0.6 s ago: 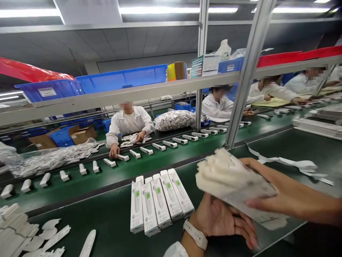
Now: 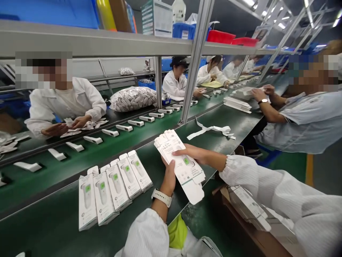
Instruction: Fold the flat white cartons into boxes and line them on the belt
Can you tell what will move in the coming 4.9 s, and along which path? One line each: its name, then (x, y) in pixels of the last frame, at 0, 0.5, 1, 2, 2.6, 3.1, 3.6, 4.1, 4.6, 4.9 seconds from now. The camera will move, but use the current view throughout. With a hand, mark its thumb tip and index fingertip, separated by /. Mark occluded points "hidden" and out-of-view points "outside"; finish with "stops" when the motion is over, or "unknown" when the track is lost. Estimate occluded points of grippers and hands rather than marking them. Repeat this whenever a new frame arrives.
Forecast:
stack of flat white cartons: (180, 163) (187, 150) (190, 152) stops
white thermometer carton: hidden hidden (197, 135) (108, 216) outside hidden hidden hidden outside outside
left hand: (173, 157)/(172, 151) (185, 163)/(178, 152) (186, 165)/(182, 154) (130, 221)/(131, 220) outside/(76, 239) outside outside outside outside/(88, 250) outside/(94, 242)
right hand: (170, 155)/(169, 151) (181, 140)/(182, 141) (191, 125)/(192, 127) (104, 215)/(115, 200) outside/(82, 215) (104, 253)/(84, 236) outside outside outside/(87, 220) (87, 256)/(89, 214)

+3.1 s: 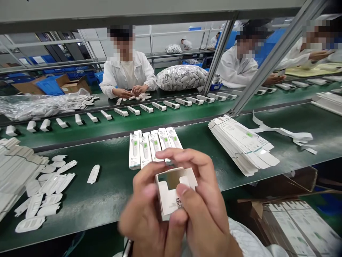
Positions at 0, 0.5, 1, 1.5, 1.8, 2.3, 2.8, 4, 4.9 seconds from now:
white thermometer carton: hidden hidden (147, 180) (151, 177) (153, 174) (158, 173) (164, 152) (178, 141) (183, 140)
left hand: (180, 209)/(163, 179) (164, 232)/(166, 199) (152, 200)/(129, 168) (147, 190)/(154, 175) (148, 188)/(157, 173) (147, 188)/(158, 172) (139, 177)/(143, 160) (148, 167)/(146, 160) (148, 174)/(149, 161)
right hand: (174, 180)/(169, 160) (168, 203)/(155, 182) (152, 198)/(150, 173) (162, 185)/(150, 157) (157, 177)/(149, 155) (160, 172)/(150, 156) (171, 182)/(171, 150) (183, 161)/(184, 146) (215, 140)/(224, 134)

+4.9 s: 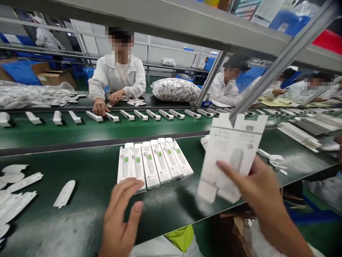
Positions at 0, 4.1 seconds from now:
white thermometer carton: (231, 157) (153, 214)
left hand: (139, 197)/(143, 182) (160, 226)/(159, 202)
right hand: (214, 162)/(221, 155) (167, 203)/(168, 201)

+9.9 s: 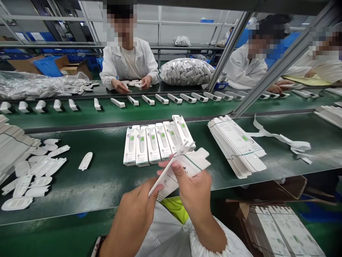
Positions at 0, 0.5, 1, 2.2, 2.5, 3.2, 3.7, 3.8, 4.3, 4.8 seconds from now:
white thermometer carton: (179, 171) (161, 188) (166, 183) (148, 177) (150, 174) (131, 164) (132, 162) (133, 158) (167, 132) (173, 133)
left hand: (158, 186)/(162, 183) (160, 197)/(166, 165) (169, 201)/(175, 175) (147, 172)/(136, 158) (148, 183)/(146, 161) (132, 170)/(143, 161) (129, 168)/(140, 156) (128, 166)/(143, 154) (166, 152)/(170, 138) (178, 149)/(182, 142)
right hand: (169, 159)/(173, 158) (170, 186)/(162, 164) (164, 177)/(157, 152) (147, 194)/(146, 163) (160, 175)/(172, 170) (146, 170)/(148, 152) (148, 173)/(148, 144) (144, 190)/(145, 153) (178, 154)/(176, 155) (195, 143)/(191, 138)

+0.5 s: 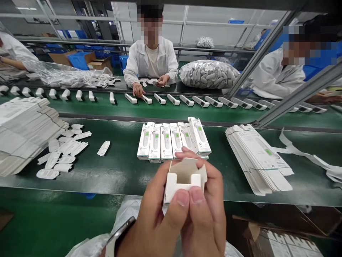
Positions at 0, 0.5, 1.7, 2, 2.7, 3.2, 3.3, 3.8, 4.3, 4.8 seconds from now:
white thermometer carton: (184, 184) (187, 180) (168, 172) (170, 170) (150, 157) (151, 156) (151, 153) (185, 132) (190, 135) (190, 134)
left hand: (182, 193)/(187, 164) (188, 198)/(197, 175) (168, 168)/(159, 152) (163, 178)/(166, 157) (149, 164)/(162, 157) (146, 162)/(159, 152) (145, 159)/(161, 150) (181, 152)/(187, 139) (193, 151)/(198, 146) (191, 154)/(194, 144)
right hand: (193, 183)/(186, 162) (184, 175)/(179, 150) (163, 189)/(165, 159) (180, 172)/(191, 170) (166, 165)/(167, 149) (167, 169)/(168, 141) (161, 184)/(165, 149) (195, 157)/(192, 157) (211, 149)/(208, 143) (209, 147)/(204, 141)

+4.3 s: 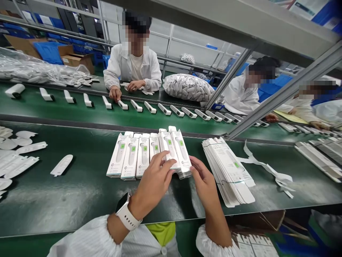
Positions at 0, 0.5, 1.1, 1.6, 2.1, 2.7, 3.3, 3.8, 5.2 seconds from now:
white thermometer carton: hidden hidden (233, 166) (246, 154) (154, 227) (145, 196) (148, 231) outside (122, 203)
left hand: (171, 167)/(176, 161) (169, 170)/(173, 159) (156, 174)/(162, 164) (157, 207)/(158, 173) outside/(149, 185) (135, 222)/(140, 194) (139, 246)/(139, 197) outside (126, 207)/(142, 196)
right hand: (189, 164)/(186, 157) (186, 163)/(182, 155) (227, 160)/(238, 157) (240, 174)/(236, 165) outside/(142, 185) (155, 187)/(162, 170) (151, 215)/(149, 201) outside/(139, 243) (139, 210)/(134, 181)

